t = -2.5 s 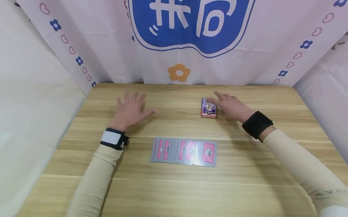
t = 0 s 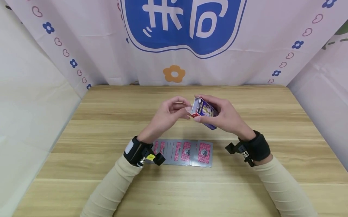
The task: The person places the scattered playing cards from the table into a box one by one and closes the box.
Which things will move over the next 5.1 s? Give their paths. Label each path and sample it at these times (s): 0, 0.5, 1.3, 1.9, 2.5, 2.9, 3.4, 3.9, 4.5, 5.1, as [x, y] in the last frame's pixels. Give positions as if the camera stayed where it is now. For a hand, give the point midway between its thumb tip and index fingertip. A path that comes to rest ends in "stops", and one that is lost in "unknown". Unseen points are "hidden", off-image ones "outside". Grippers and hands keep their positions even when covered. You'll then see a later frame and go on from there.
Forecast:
purple playing card box: [205, 112] [207, 114] [217, 119] [225, 131] [224, 132] [224, 132] [223, 133] [222, 133] [224, 129] [222, 134]
pink-backed playing card: [204, 153] [204, 153] [204, 153] [205, 152] [203, 143] [199, 126] [201, 127] [206, 128] [217, 127] hidden
left hand: [185, 108] [190, 109] [194, 116] [200, 148] [197, 145] [196, 121] [198, 122] [203, 123] [200, 124] [206, 134]
right hand: [191, 108] [194, 110] [203, 119] [213, 133] [212, 133] [212, 133] [211, 134] [209, 135] [214, 130] [209, 135]

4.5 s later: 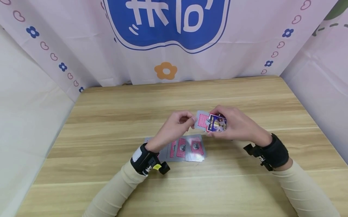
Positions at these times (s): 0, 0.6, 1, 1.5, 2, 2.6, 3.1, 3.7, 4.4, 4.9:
pink-backed playing card: [197, 148] [197, 148] [197, 148] [196, 145] [194, 143] [188, 116] [192, 119] [196, 121] [203, 123] [206, 124]
left hand: [191, 120] [197, 130] [197, 132] [190, 141] [188, 143] [186, 110] [189, 113] [192, 115] [188, 119] [189, 121]
right hand: [205, 125] [201, 131] [201, 131] [204, 127] stops

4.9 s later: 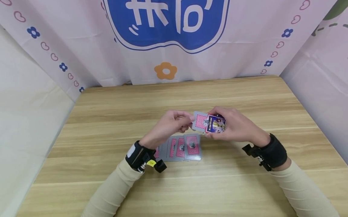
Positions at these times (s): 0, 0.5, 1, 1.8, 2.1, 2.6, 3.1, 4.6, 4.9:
pink-backed playing card: [192, 147] [192, 147] [192, 147] [192, 147] [191, 143] [190, 130] [190, 119] [196, 121] [199, 122]
left hand: [189, 120] [190, 125] [196, 130] [188, 138] [186, 141] [186, 130] [188, 115] [193, 117] [190, 112]

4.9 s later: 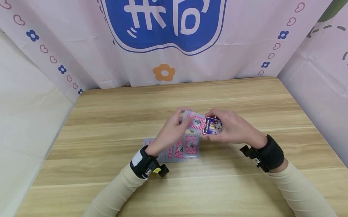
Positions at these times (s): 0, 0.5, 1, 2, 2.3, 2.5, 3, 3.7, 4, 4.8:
pink-backed playing card: [196, 122] [203, 124] [204, 127] hidden hidden hidden hidden hidden hidden hidden
pink-backed playing card: [191, 146] [191, 146] [191, 146] [191, 146] [191, 145] [190, 144] [188, 136] [187, 120] [188, 121] [193, 125]
left hand: [188, 113] [189, 121] [191, 127] [189, 139] [187, 141] [185, 143] [186, 130] [184, 114] [184, 115] [191, 118]

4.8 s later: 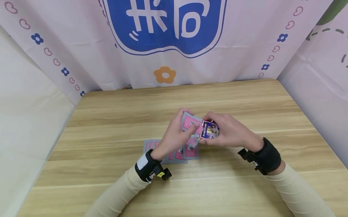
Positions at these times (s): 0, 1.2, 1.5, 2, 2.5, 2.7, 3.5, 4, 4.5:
pink-backed playing card: [194, 125] [203, 127] [203, 128] hidden hidden hidden hidden hidden hidden
pink-backed playing card: [191, 148] [191, 148] [191, 148] [191, 148] [191, 148] [192, 148] [189, 132] [189, 123] [193, 123]
left hand: [191, 119] [192, 126] [194, 129] [194, 131] [189, 134] [189, 141] [187, 132] [187, 118] [190, 117]

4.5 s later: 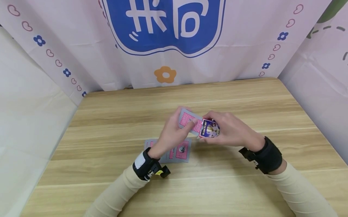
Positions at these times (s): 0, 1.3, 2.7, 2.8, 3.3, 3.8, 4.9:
pink-backed playing card: [191, 122] [202, 127] hidden hidden hidden hidden hidden
pink-backed playing card: [182, 150] [182, 150] [182, 150] [182, 150] [186, 145] [186, 124] [193, 123]
left hand: [189, 117] [191, 127] [179, 146] [179, 147] [182, 143] [186, 118] [191, 117]

